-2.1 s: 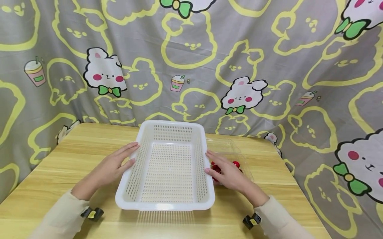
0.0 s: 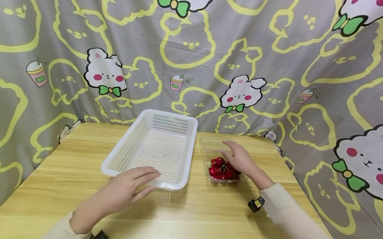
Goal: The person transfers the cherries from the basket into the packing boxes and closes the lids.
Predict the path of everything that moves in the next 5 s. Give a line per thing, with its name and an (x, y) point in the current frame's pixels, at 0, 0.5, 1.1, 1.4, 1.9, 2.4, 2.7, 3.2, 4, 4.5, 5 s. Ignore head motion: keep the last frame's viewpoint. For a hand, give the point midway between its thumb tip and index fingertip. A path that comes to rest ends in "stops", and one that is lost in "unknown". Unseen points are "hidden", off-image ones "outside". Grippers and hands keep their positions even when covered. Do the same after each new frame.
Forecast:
clear clamshell box of cherries: (225, 169) (225, 169) (226, 170) (227, 174) (229, 187) (230, 188) (228, 187) (230, 187) stops
left hand: (156, 183) (200, 191) (224, 198) (220, 203) (220, 216) (215, 196) (215, 192) (216, 194) (215, 192) (211, 193) (213, 199)
right hand: (222, 146) (241, 152) (245, 159) (247, 162) (251, 170) (244, 157) (244, 155) (250, 143) (257, 156) (246, 177) (228, 192)

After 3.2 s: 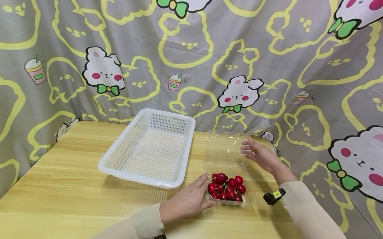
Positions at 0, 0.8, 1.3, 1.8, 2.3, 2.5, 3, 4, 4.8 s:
left hand: (213, 192) (211, 191) (207, 192) (209, 197) (213, 201) (213, 200) (213, 202) (213, 203) (229, 201)
right hand: (246, 142) (253, 156) (242, 176) (225, 190) (219, 193) (218, 192) (217, 193) (228, 187) (243, 186)

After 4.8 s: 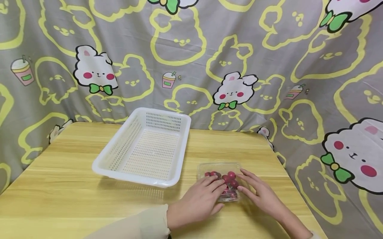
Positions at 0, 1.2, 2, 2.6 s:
left hand: (225, 198) (237, 196) (248, 199) (248, 199)
right hand: (239, 182) (248, 196) (246, 199) (246, 201)

